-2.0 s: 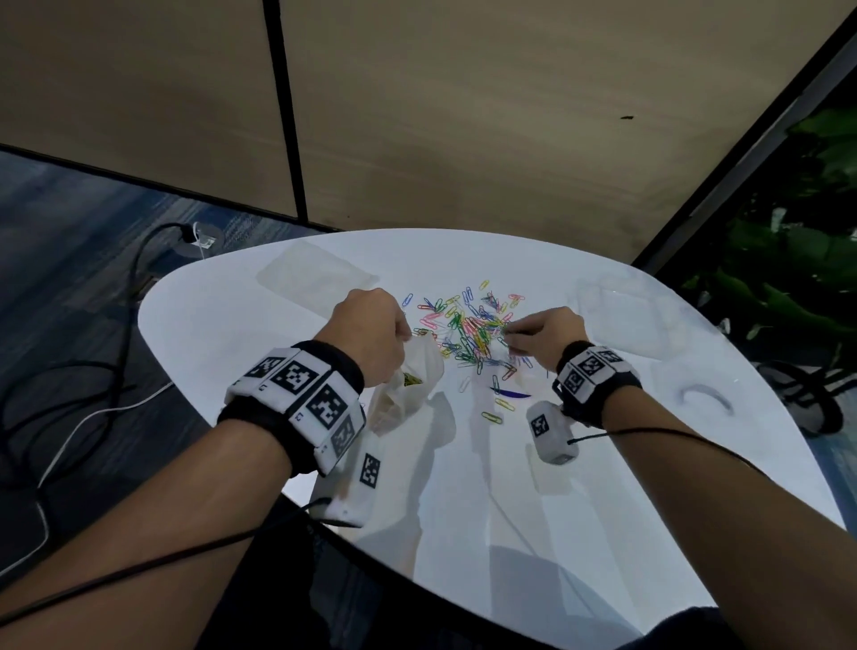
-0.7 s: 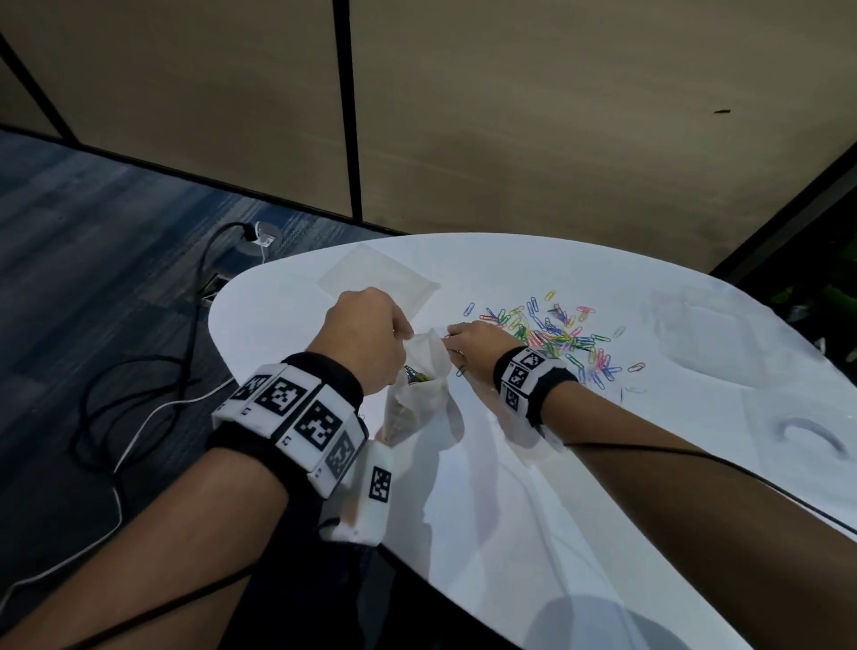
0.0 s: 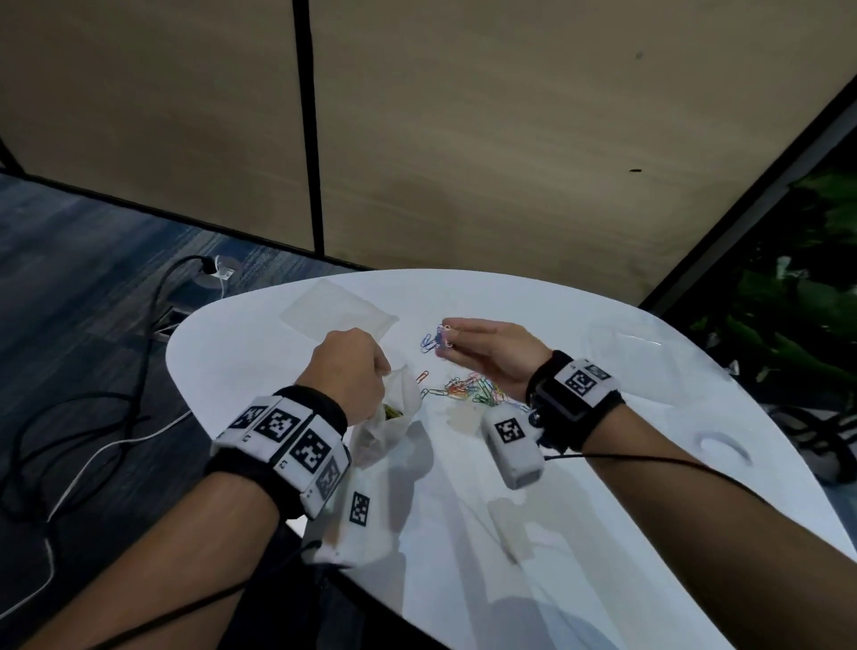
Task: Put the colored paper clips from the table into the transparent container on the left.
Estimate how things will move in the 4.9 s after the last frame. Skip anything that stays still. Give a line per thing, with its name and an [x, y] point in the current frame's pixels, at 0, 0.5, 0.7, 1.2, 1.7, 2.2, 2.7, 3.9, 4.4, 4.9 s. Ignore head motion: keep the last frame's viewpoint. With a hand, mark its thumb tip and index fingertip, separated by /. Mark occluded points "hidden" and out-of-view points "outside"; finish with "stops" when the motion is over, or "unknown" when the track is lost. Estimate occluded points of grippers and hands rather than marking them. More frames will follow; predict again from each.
small transparent plastic bag: [390, 415] [384, 426] [388, 425] [382, 409] [393, 412] [398, 411] [407, 433] [404, 441] [413, 423] [410, 421]
bunch of colored paper clips: [471, 386] [471, 386] [471, 386] [471, 386] [499, 364] [484, 369] [499, 372] [499, 372] [499, 372] [489, 366]
left hand: [369, 371]/[388, 372] [384, 377]/[395, 377] [381, 376]/[394, 372] [353, 368]/[371, 367] [365, 382]/[384, 379] [373, 377]/[391, 377] [403, 379]/[419, 377] [403, 388]/[422, 397] [387, 382]/[407, 385] [386, 379]/[403, 381]
right hand: [450, 336]/[443, 328] [403, 389]/[402, 384] [400, 397]/[403, 396] [428, 370]/[417, 345] [485, 423]/[458, 384] [502, 379]/[499, 373] [441, 383]/[434, 381] [435, 430]/[415, 436] [513, 485]/[528, 445] [497, 389]/[487, 387]

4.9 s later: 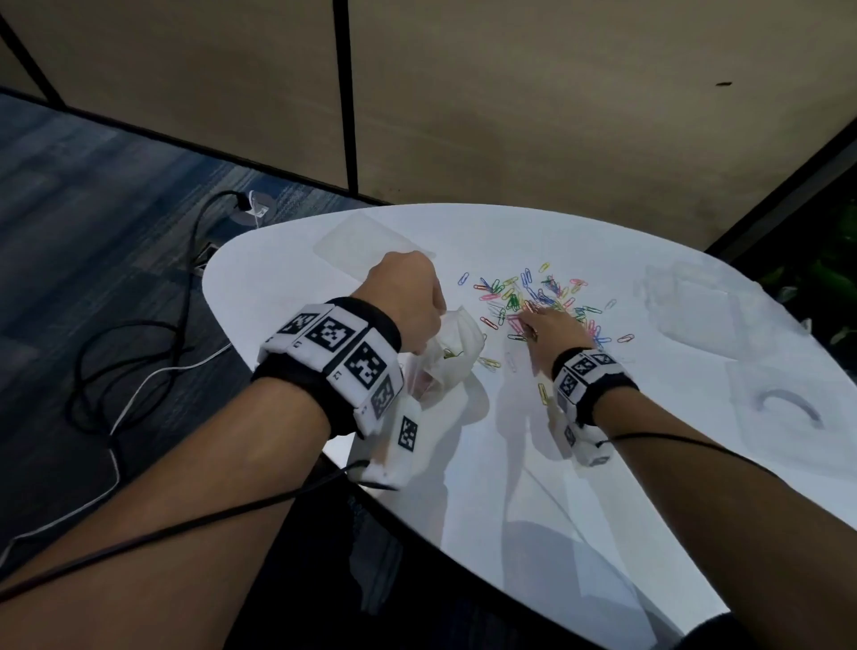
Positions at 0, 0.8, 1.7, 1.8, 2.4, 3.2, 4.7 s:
small transparent plastic bag: [446, 355] [441, 366] [441, 337] [440, 337] [453, 341] [462, 363] [426, 333]
bunch of colored paper clips: [533, 303] [537, 307] [537, 307] [513, 312] [524, 321] [524, 321] [512, 335]
left hand: [422, 311]/[439, 314] [436, 303]/[443, 316] [421, 285]/[434, 295] [421, 285]/[436, 294] [439, 291]/[453, 298] [459, 304]/[477, 310] [409, 288]/[423, 295]
right hand: [537, 332]/[527, 330] [451, 332]/[448, 323] [554, 303]/[564, 278] [536, 293]/[544, 273] [545, 300]/[548, 297] [487, 329]/[465, 330] [522, 314]/[518, 309]

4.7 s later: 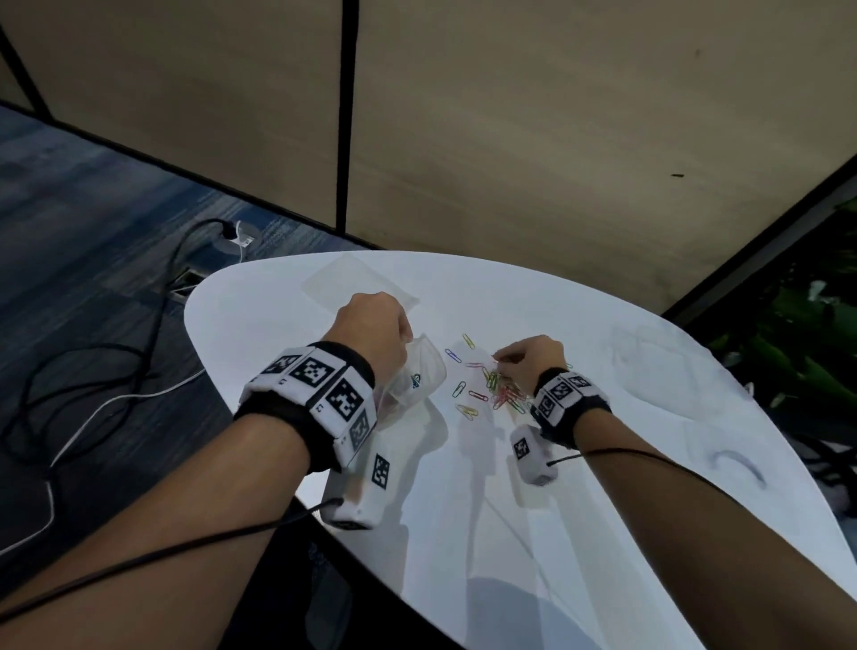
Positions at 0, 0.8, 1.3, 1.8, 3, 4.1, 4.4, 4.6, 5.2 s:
small transparent plastic bag: [412, 379] [413, 391] [410, 377] [413, 376] [429, 399] [432, 385] [423, 384] [424, 386] [429, 388]
bunch of colored paper clips: [493, 386] [504, 371] [504, 371] [504, 371] [504, 371] [504, 371] [510, 395] [491, 398] [511, 415]
left hand: [399, 335]/[413, 343] [411, 341]/[421, 347] [390, 336]/[404, 341] [392, 337]/[404, 340] [428, 350]/[436, 350] [414, 342]/[432, 347] [401, 346]/[418, 347] [405, 346]/[423, 350] [413, 349]/[428, 353]
right hand: [501, 364]/[496, 359] [425, 362]/[418, 360] [485, 325]/[467, 319] [441, 391]/[437, 358] [450, 382]/[442, 377] [572, 370]/[587, 360] [548, 380]/[553, 365] [498, 371]/[497, 361] [506, 349]/[507, 347]

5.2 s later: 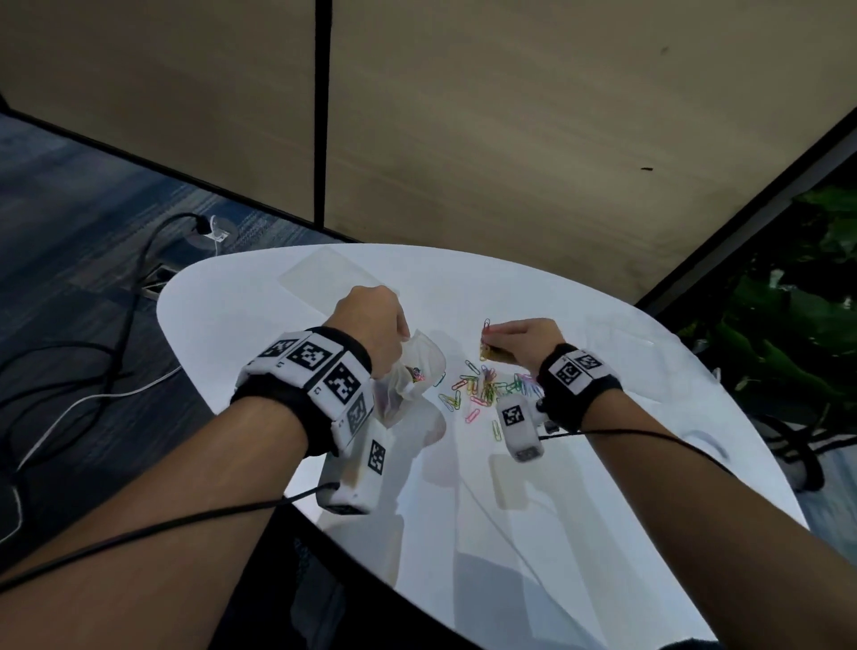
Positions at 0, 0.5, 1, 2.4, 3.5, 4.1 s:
left hand: [392, 338]/[407, 341] [412, 340]/[417, 346] [378, 331]/[384, 335] [402, 344]/[416, 348] [396, 347]/[411, 351] [384, 342]/[399, 346]
right hand: [484, 338]/[485, 336] [425, 358]/[412, 358] [482, 334]/[470, 330] [468, 339]/[462, 338] [467, 359]/[436, 364] [511, 388]/[515, 370]

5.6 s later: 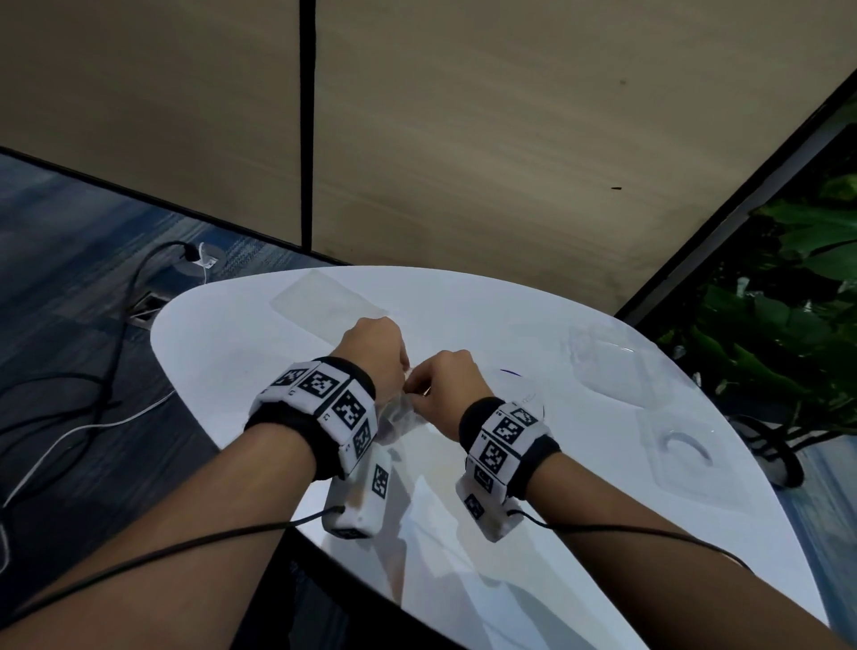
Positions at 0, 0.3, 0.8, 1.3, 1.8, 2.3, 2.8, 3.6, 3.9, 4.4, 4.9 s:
small transparent plastic bag: [395, 415] [401, 397] [391, 396] [391, 399] [402, 406] [413, 412] [412, 400] [407, 398] [419, 403] [426, 402] [416, 400]
bunch of colored paper clips: hidden [466, 419] [455, 420] [471, 427] [490, 435] [499, 439] [499, 439] [490, 437] [496, 439] [507, 444] [507, 444]
left hand: [396, 368]/[407, 371] [384, 357]/[393, 364] [373, 356]/[386, 362] [373, 367]/[386, 369] [390, 363]/[401, 375] [414, 367]/[427, 380] [398, 357]/[408, 368] [393, 360]/[404, 367] [408, 365]/[419, 374] [418, 364]/[426, 375] [406, 357]/[414, 370]
right hand: [414, 394]/[403, 399] [449, 355]/[443, 357] [464, 399]/[476, 382] [481, 463]/[455, 414] [490, 424]/[492, 433] [437, 391]/[434, 386] [498, 371]/[474, 366] [509, 477]/[488, 453] [508, 475]/[508, 484] [500, 403]/[503, 396] [460, 376]/[457, 369]

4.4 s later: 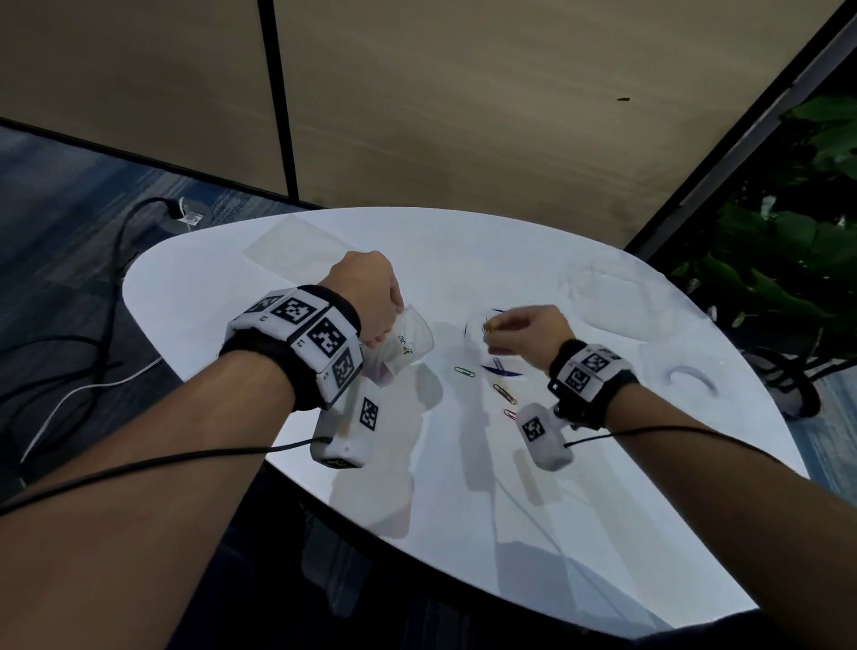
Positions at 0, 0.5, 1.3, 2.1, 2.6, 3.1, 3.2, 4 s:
small transparent plastic bag: [400, 342] [393, 341] [395, 339] [403, 343] [406, 346] [413, 351] [411, 351] [436, 375]
bunch of colored paper clips: [495, 386] [495, 386] [496, 395] [499, 414] [495, 418] [493, 420] [493, 420] [442, 373]
left hand: [389, 303]/[400, 314] [376, 296]/[387, 309] [375, 297]/[376, 300] [392, 303]/[395, 316] [403, 309]/[409, 321] [407, 312]/[416, 326] [406, 309]/[416, 323] [445, 328]/[454, 342]
right hand: [486, 341]/[489, 334] [438, 314]/[434, 306] [513, 405]/[486, 376] [513, 405]/[505, 408] [503, 419]/[501, 413] [442, 333]/[440, 329] [473, 367]/[465, 362] [456, 370]/[457, 372]

